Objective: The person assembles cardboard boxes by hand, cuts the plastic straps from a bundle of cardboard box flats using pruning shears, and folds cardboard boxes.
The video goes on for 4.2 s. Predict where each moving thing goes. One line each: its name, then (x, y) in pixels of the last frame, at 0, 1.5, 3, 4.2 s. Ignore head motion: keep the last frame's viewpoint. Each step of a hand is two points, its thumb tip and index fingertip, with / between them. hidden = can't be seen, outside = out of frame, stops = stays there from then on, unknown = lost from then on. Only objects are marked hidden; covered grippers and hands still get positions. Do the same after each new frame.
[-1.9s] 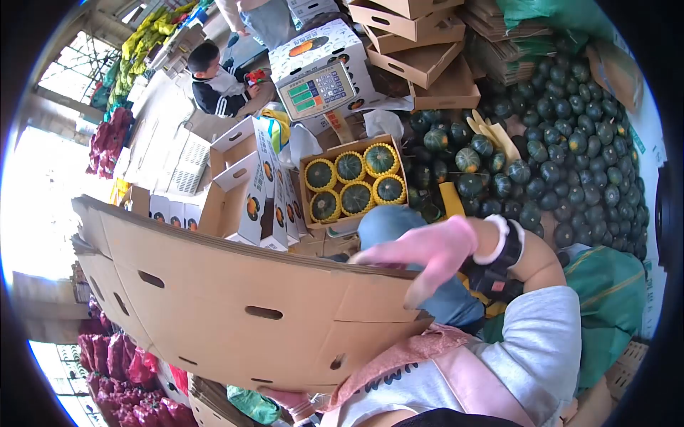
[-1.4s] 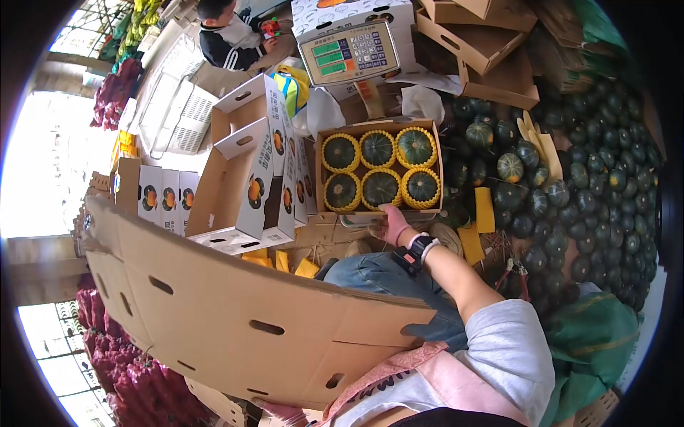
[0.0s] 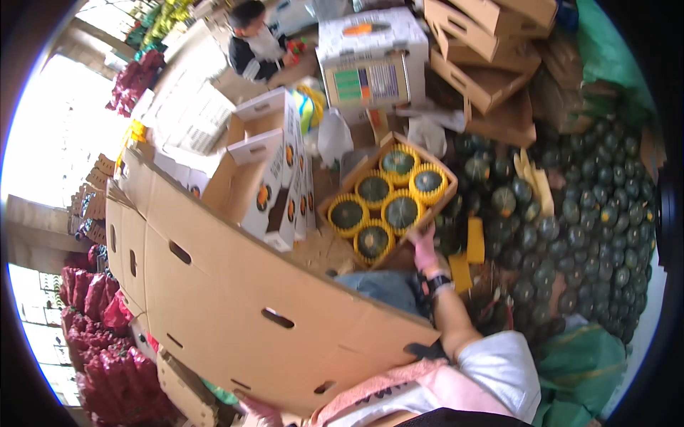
stack of flat cardboard box blanks: hidden (247, 301) (261, 251) (399, 213)
cardboard tray of six green squashes: (387, 203) (389, 204) (364, 27) (357, 20)
right hand: (406, 230)/(427, 214) (430, 222)/(429, 206) (403, 23)/(397, 37) (490, 234)/(506, 221)

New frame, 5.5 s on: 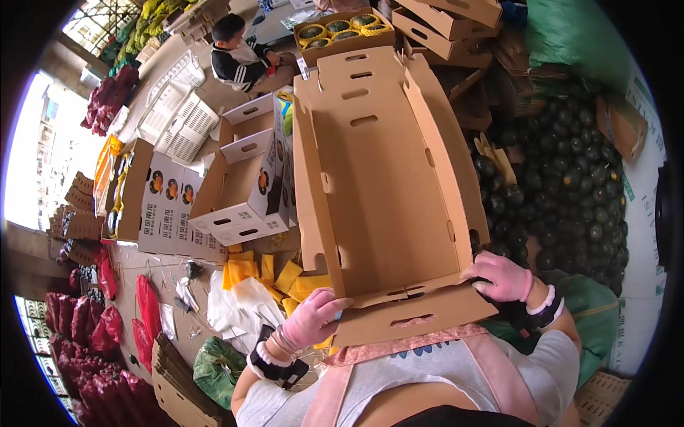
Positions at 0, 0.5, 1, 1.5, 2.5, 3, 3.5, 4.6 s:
stack of flat cardboard box blanks: (454, 160) (454, 160) (454, 160) (454, 160) (454, 160) (454, 160) (373, 157) (363, 81)
white and brown foldable cardboard box: (387, 197) (375, 177) (379, 225) (386, 231) (398, 248) (388, 239) (209, 111) (236, 134)
left hand: (348, 321)/(343, 304) (358, 246)/(350, 228) (372, 331)/(391, 304) (298, 176)/(307, 161) (343, 188)/(339, 157) (335, 172)/(329, 155) (235, 154)/(233, 157) (321, 204)/(308, 189)
right hand: (476, 286)/(467, 277) (441, 241)/(461, 205) (446, 304)/(419, 287) (422, 126)/(411, 121) (428, 180)/(417, 135) (416, 126)/(416, 114) (463, 191)/(482, 150) (470, 171)/(482, 150)

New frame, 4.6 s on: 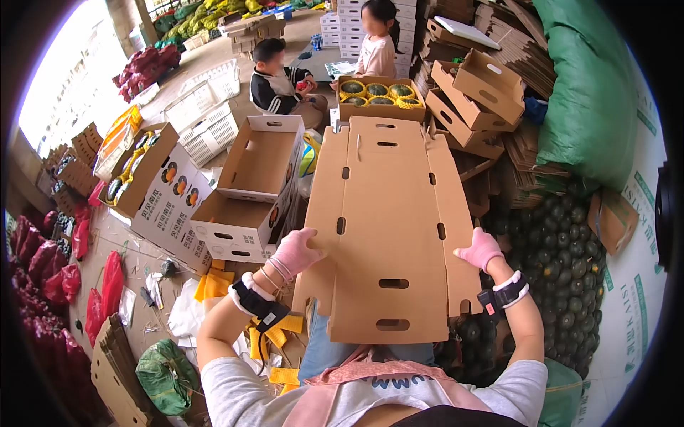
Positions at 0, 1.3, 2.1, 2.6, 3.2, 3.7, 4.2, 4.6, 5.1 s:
white and brown foldable cardboard box: (390, 226) (384, 241) (387, 246) (436, 257) (387, 272) (384, 287) (385, 299) (385, 296) (334, 146)
left hand: (324, 249)/(315, 233) (332, 309)/(321, 295) (368, 344)/(381, 301) (315, 222)/(329, 217) (338, 216)/(347, 195) (350, 206)/(345, 201) (346, 249)/(356, 216) (358, 227)/(357, 210) (318, 245)/(316, 233)
right hand: (460, 251)/(475, 234) (438, 310)/(450, 298) (431, 336)/(431, 329) (426, 371)/(436, 356) (446, 216)/(443, 204) (448, 210)/(444, 203) (421, 250)/(425, 214) (428, 226)/(430, 217) (445, 162)/(444, 153)

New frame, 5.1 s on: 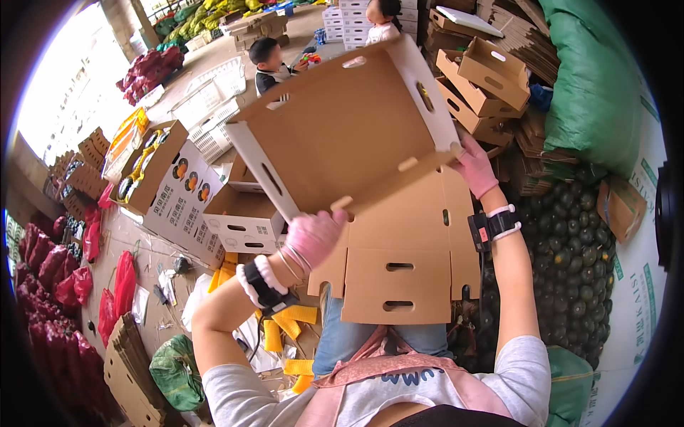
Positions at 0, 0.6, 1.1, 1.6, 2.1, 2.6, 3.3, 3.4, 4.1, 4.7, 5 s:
white and brown foldable cardboard box: (344, 133) (237, 198) (243, 193) stops
white and brown foldable cardboard box: (398, 230) (398, 230) (415, 213) (430, 216) (426, 238) (466, 225) (403, 229) (400, 230) (374, 254) (414, 261) (411, 271)
thin cardboard scrap strip: hidden hidden hidden hidden hidden (388, 249) (388, 249) (388, 249) (388, 249) (392, 280) (502, 161)
left hand: (332, 231)/(330, 220) (280, 185)/(272, 174) (338, 240)/(335, 224) (368, 286)/(377, 253) (340, 330)/(331, 324) (356, 309)/(346, 298) (373, 316)/(380, 278) (373, 317)/(381, 277) (373, 360)/(385, 346) (342, 189)/(343, 187) (334, 207)/(340, 203)
right hand: (454, 147)/(452, 138) (469, 230)/(479, 215) (467, 243)/(479, 244) (449, 275)/(441, 250) (450, 335)/(455, 330) (457, 311)/(468, 302) (431, 312)/(422, 269) (433, 313)/(420, 274) (416, 322)/(391, 302) (410, 288)/(408, 284) (483, 198)/(494, 197)

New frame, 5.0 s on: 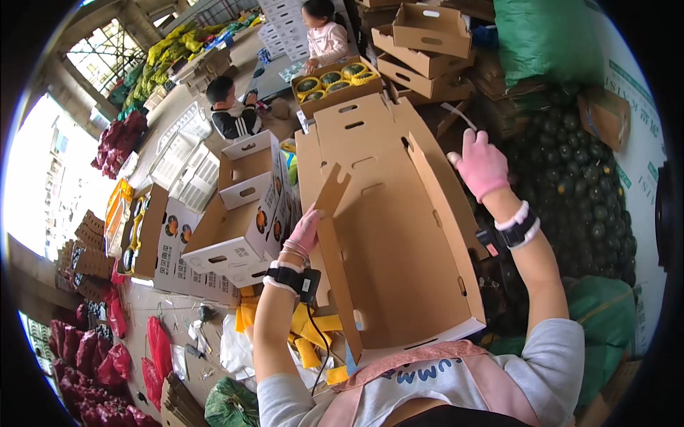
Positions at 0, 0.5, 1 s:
white and brown foldable cardboard box: (393, 256) (403, 257) (399, 273)
left hand: (318, 216)/(323, 209) (326, 201)/(328, 189) (331, 213)/(343, 206)
right hand: (452, 159)/(463, 153) (440, 175)/(433, 168) (429, 184)/(424, 174)

